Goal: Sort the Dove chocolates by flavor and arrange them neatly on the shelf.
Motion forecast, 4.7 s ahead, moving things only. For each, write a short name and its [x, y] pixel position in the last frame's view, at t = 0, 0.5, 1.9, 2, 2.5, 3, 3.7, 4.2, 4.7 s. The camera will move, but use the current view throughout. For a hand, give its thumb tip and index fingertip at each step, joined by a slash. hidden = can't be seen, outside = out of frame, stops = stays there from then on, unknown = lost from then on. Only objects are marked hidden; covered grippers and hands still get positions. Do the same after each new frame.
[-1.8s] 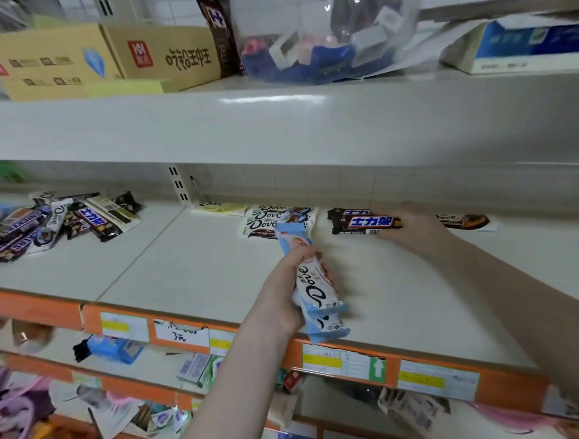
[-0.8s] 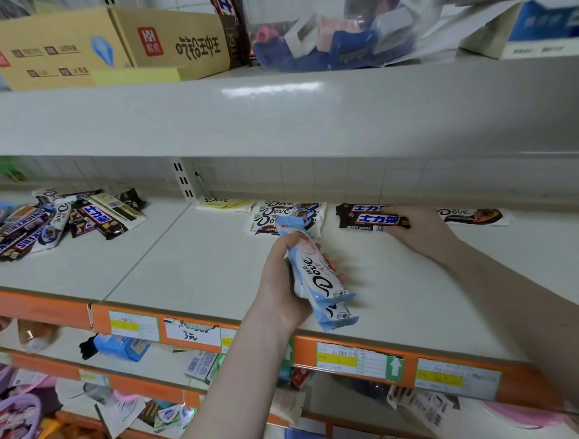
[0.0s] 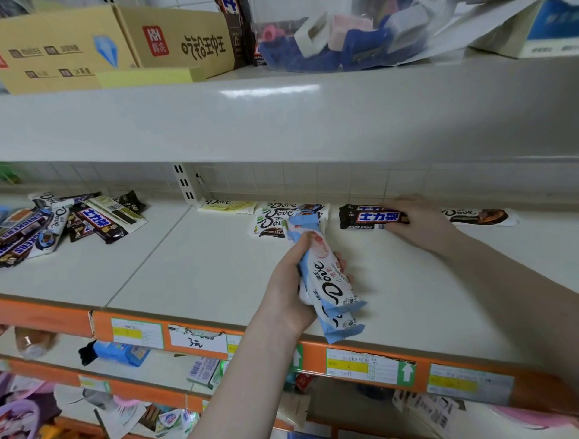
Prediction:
light blue and pink Dove bar: [326, 270] [387, 270] outside outside outside [570, 220] outside stops
light blue and pink Dove bar: [329, 301] [358, 285] [563, 303] [557, 297] [517, 280] [520, 277] [550, 296] [577, 267] outside
white and brown hazelnut Dove bar: hidden [332, 222] [576, 223] [556, 222] hidden hidden [514, 239] [518, 261] [543, 257]
left hand: [316, 232]/[335, 243] [386, 243]/[384, 236] outside outside [498, 230]/[520, 243] [477, 225]/[516, 242] [562, 244]/[549, 247] [560, 277]/[547, 257] outside/[574, 258]
right hand: [388, 224]/[382, 204] [450, 246]/[435, 235] outside outside outside outside/[571, 214] [570, 242]/[552, 229] outside outside

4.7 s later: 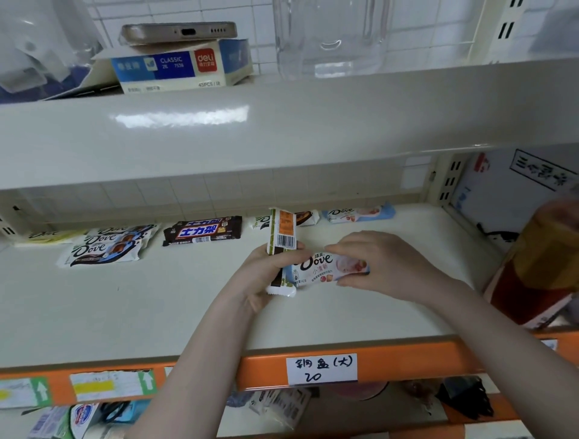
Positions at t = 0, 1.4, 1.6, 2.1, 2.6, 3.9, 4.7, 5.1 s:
light blue and pink Dove bar: [326, 267] [357, 220] [365, 219] stops
white and brown hazelnut Dove bar: [282, 252] [273, 248] [290, 258] [282, 272] [273, 254] [286, 226] stops
left hand: [313, 256]/[307, 249] [277, 232]/[295, 243] [295, 259]/[294, 249] [286, 274]/[284, 266] [267, 246]/[273, 244] [261, 234]/[262, 224] [249, 256]/[234, 236] [172, 352]/[144, 333]
right hand: [334, 276]/[320, 242] [360, 216]/[358, 207] [344, 205]/[335, 206] [314, 240]/[307, 220] [301, 276]/[290, 250] [316, 223]/[314, 223] [308, 249]/[312, 239] [238, 298]/[252, 279]

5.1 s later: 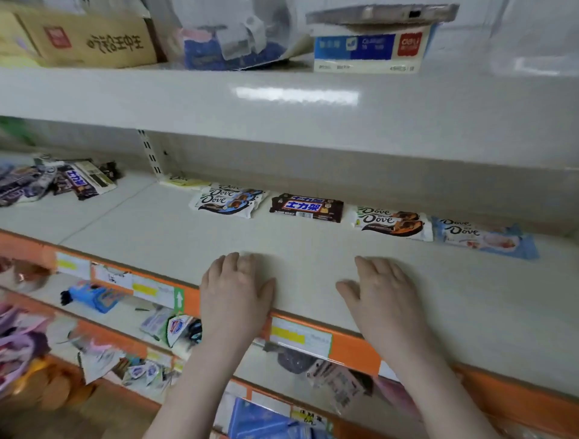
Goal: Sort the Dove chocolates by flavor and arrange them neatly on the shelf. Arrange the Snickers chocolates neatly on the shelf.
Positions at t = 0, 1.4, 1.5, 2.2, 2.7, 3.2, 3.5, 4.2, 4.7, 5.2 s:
pale yellow Dove bar: [93, 176] [93, 176] [93, 176] [92, 182] [86, 185] [62, 192] [52, 189] [2, 204] outside [144, 249]
brown Snickers bar: [78, 181] [78, 181] [78, 181] [75, 187] [65, 190] [44, 194] [29, 185] outside outside [85, 249]
brown Snickers bar: hidden [14, 173] [14, 173] [5, 171] [20, 170] outside outside outside outside [49, 251]
left hand: [269, 306]/[250, 281] [12, 177]/[4, 183] [25, 185]/[9, 184] [20, 175]/[7, 182] [32, 186]/[32, 188] outside outside outside/[2, 186] outside [73, 215]/[86, 230]
right hand: [340, 278]/[353, 265] [58, 178]/[79, 172] [64, 179]/[86, 170] [60, 183]/[84, 182] [52, 188]/[69, 182] [31, 194]/[34, 187] [16, 184]/[21, 178] outside outside [98, 251]/[117, 227]

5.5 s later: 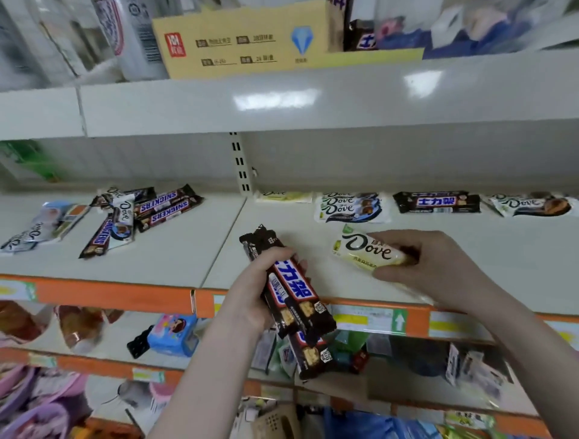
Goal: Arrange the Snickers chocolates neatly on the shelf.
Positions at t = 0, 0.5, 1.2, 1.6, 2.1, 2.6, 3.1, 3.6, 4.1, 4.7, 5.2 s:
pale yellow Dove bar: [375, 255] [334, 227] [290, 246] [268, 240] [270, 223] [273, 202] [276, 202] stops
brown Snickers bar: [293, 281] [270, 269] [248, 256] [237, 256] [230, 251] [224, 253] [226, 249] [230, 246] [241, 238] [369, 238] [448, 235]
brown Snickers bar: [274, 290] [250, 267] [229, 260] [220, 259] [213, 258] [207, 261] [210, 259] [214, 255] [224, 246] [328, 236] [397, 251]
brown Snickers bar: [306, 344] [262, 311] [219, 293] [218, 286] [212, 274] [199, 270] [201, 267] [206, 263] [214, 250] [363, 267] [483, 285]
left hand: [302, 256]/[300, 259] [279, 246]/[275, 233] [259, 234]/[253, 238] [242, 235]/[237, 240] [231, 229]/[224, 235] [222, 226]/[218, 236] [226, 225]/[221, 234] [215, 206]/[226, 231] [216, 200]/[226, 217] [345, 209]/[341, 213] [406, 226]/[407, 232]
right hand: [370, 270]/[363, 231] [339, 228]/[344, 214] [279, 229]/[270, 219] [268, 260]/[262, 217] [287, 243]/[277, 217] [281, 210]/[278, 195] [285, 210]/[282, 194] [289, 209]/[285, 194] [256, 227]/[254, 222] [386, 261]/[372, 237] [473, 250]/[463, 227]

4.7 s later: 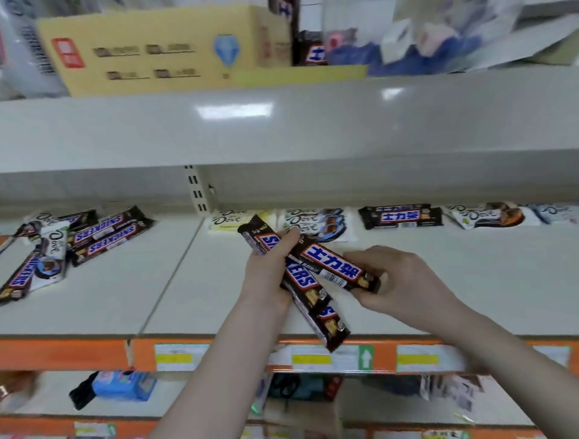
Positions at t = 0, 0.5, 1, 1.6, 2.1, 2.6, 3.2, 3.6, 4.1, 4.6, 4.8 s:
brown Snickers bar: [333, 264] [416, 254] [411, 230] [406, 225] [406, 225] [415, 222] stops
brown Snickers bar: [288, 265] [358, 277] [363, 279] [367, 265] [374, 258] [392, 248] [422, 247] [426, 250] [417, 234] [412, 234] [419, 233]
brown Snickers bar: [320, 313] [407, 325] [410, 321] [412, 308] [412, 299] [414, 290] [413, 297] [422, 301] [404, 286] [399, 277] [401, 267]
left hand: [306, 233]/[301, 237] [371, 248]/[372, 255] [373, 249]/[373, 256] [360, 233]/[372, 241] [351, 222]/[374, 229] [378, 217]/[395, 228] [403, 228]/[402, 238] [413, 233]/[414, 244] [381, 247]/[383, 238] [375, 236]/[374, 225] [374, 229]/[373, 214]
right hand: [351, 291]/[335, 264] [439, 270]/[428, 245] [430, 232]/[419, 216] [423, 229]/[416, 212] [422, 228]/[414, 210] [425, 280]/[407, 244] [462, 238]/[449, 235] [442, 265]/[428, 229] [435, 236]/[423, 216] [432, 240]/[422, 218] [442, 229]/[433, 214]

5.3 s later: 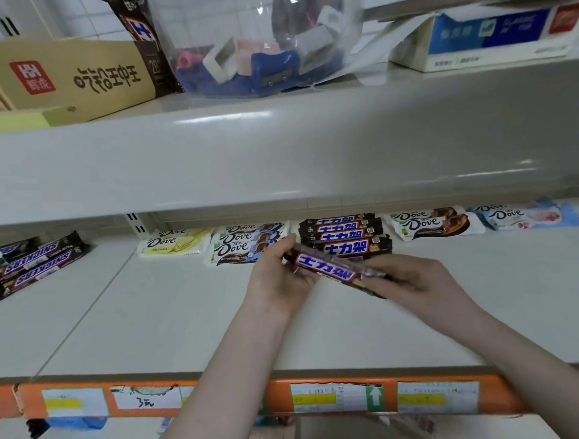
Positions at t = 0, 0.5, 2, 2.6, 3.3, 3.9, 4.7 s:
brown Snickers bar: [335, 269] [351, 273] [350, 261] hidden hidden hidden hidden
brown Snickers bar: [42, 270] [42, 270] [42, 270] [42, 270] [40, 272] [17, 276] [54, 294]
left hand: [303, 237]/[300, 242] [324, 263]/[323, 256] [236, 329]/[208, 297] outside [3, 285]/outside outside outside
right hand: [363, 279]/[353, 267] [377, 298]/[366, 262] [311, 324]/[318, 294] [42, 303]/[61, 274] [27, 283]/[26, 245] [18, 288]/[31, 263] [69, 307]/[58, 300]

